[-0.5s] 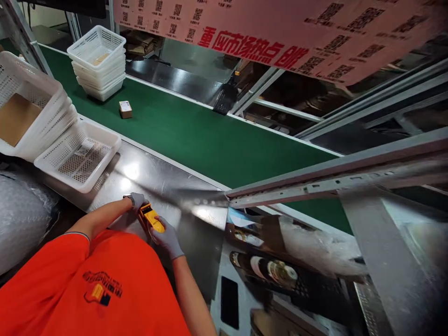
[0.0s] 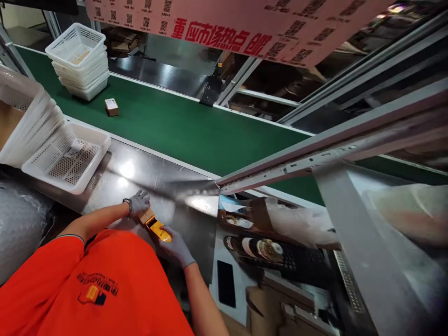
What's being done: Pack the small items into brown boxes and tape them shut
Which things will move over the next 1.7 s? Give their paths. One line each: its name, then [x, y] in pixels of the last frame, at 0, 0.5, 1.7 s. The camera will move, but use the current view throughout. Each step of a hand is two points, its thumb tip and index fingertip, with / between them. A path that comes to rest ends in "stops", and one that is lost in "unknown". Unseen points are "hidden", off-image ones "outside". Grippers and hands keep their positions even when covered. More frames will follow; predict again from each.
small brown cardboard box: [146, 216] [146, 212] [137, 207]
yellow tape dispenser with tape roll: [159, 231] [157, 221] [152, 218]
left hand: [137, 215]/[147, 209] [141, 220]/[157, 206] [128, 210]/[137, 193]
right hand: [158, 240]/[156, 229] [161, 235]/[159, 222] [156, 227]/[152, 217]

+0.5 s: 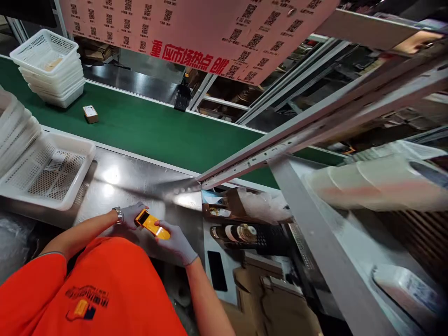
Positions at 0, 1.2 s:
small brown cardboard box: [140, 218] [129, 214]
left hand: [136, 228]/[150, 210] [121, 219]/[128, 200]
right hand: [158, 239]/[154, 226] [152, 232]/[146, 223]

